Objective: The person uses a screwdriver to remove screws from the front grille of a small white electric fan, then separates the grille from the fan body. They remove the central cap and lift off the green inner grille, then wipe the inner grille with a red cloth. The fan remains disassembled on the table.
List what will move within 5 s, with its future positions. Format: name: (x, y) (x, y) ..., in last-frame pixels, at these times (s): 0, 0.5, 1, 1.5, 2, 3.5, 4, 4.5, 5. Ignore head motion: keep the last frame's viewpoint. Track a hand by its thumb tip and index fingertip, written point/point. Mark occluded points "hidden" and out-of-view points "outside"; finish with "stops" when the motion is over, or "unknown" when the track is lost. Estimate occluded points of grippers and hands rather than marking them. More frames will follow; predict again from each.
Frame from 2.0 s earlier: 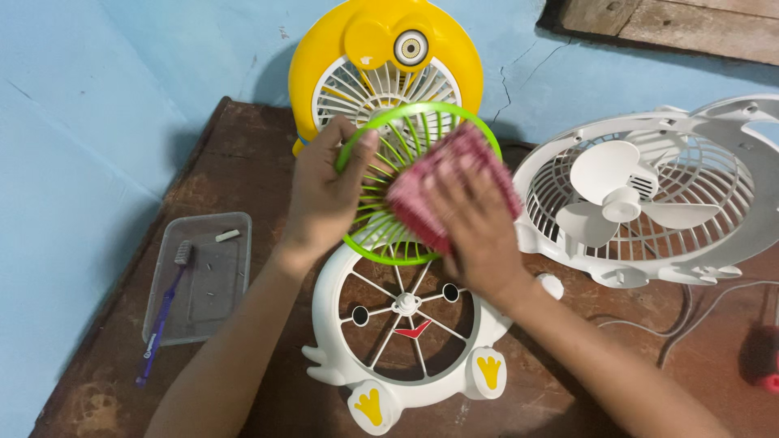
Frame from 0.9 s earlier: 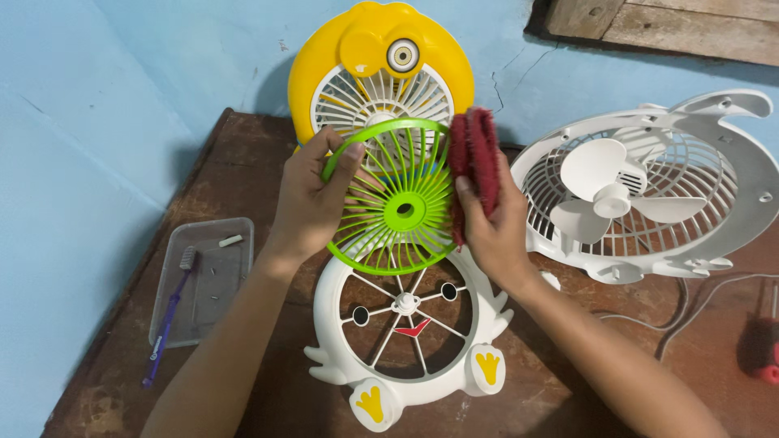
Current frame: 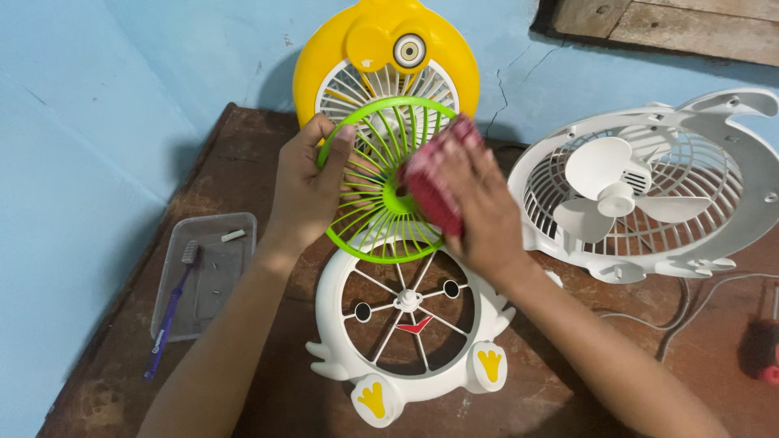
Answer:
green round fan grille: (394, 183) (399, 176) (398, 171) (401, 177) (386, 160) (406, 183) (402, 184) (406, 177) (414, 191)
red striped cloth: (441, 174) (423, 203) (424, 198) (459, 155) (422, 211) (435, 168) (436, 157) (439, 147) (432, 131)
left hand: (347, 130)/(347, 155) (344, 127)/(348, 153) (341, 126)/(346, 149) (349, 133)/(353, 154) (317, 113)/(322, 143) (387, 155)/(377, 152) (381, 151)/(372, 155) (377, 143)/(375, 145) (388, 152)/(388, 150)
right hand: (441, 210)/(435, 161) (418, 235)/(406, 191) (429, 234)/(415, 184) (463, 197)/(468, 128) (426, 240)/(412, 200) (431, 197)/(429, 145) (430, 192)/(415, 139) (439, 190)/(427, 130) (457, 164)/(440, 97)

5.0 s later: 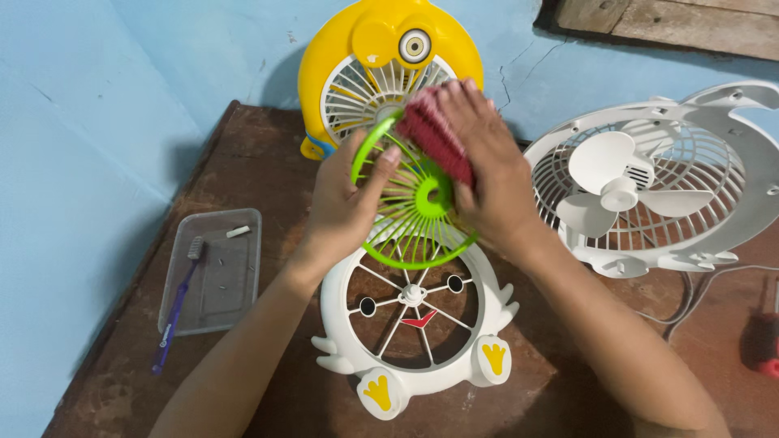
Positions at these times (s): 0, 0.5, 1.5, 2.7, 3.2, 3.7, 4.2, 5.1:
green round fan grille: (419, 190) (422, 186) (420, 185) (395, 160) (424, 189) (416, 201) (408, 202) (410, 207)
red striped cloth: (436, 131) (475, 160) (458, 167) (496, 169) (513, 153) (460, 153) (454, 174) (463, 177)
left hand: (393, 151)/(393, 150) (388, 153)/(386, 167) (386, 154)/(383, 170) (334, 127)/(346, 131) (396, 165)/(366, 124) (404, 158)/(389, 159) (389, 153)/(384, 164) (392, 163)/(386, 172)
right hand: (461, 164)/(444, 98) (485, 194)/(483, 136) (464, 204)/(467, 143) (483, 174)/(488, 146) (494, 154)/(487, 161) (468, 186)/(472, 161) (463, 183)/(482, 142) (464, 193)/(488, 153)

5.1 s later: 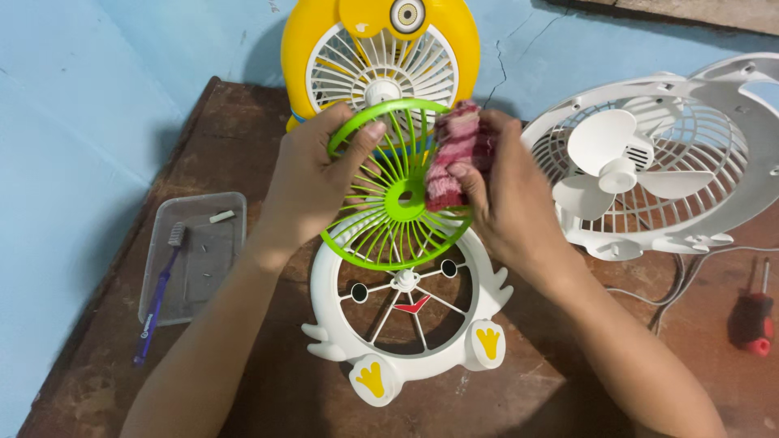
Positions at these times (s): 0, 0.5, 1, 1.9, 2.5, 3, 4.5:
green round fan grille: (399, 185) (416, 219) (412, 201) (403, 176) (410, 177) (412, 174) (417, 189)
red striped cloth: (456, 153) (484, 182) (471, 151) (454, 147) (450, 137) (452, 130) (480, 179)
left hand: (380, 137)/(374, 148) (406, 153)/(401, 154) (408, 149)/(392, 149) (376, 125)/(366, 148) (386, 124)/(371, 146) (383, 124)/(375, 147) (387, 130)/(383, 155)
right hand: (456, 171)/(483, 127) (471, 179)/(460, 129) (470, 156)/(484, 117) (418, 192)/(455, 146) (424, 176)/(447, 108) (426, 173)/(447, 101) (452, 235)/(465, 178)

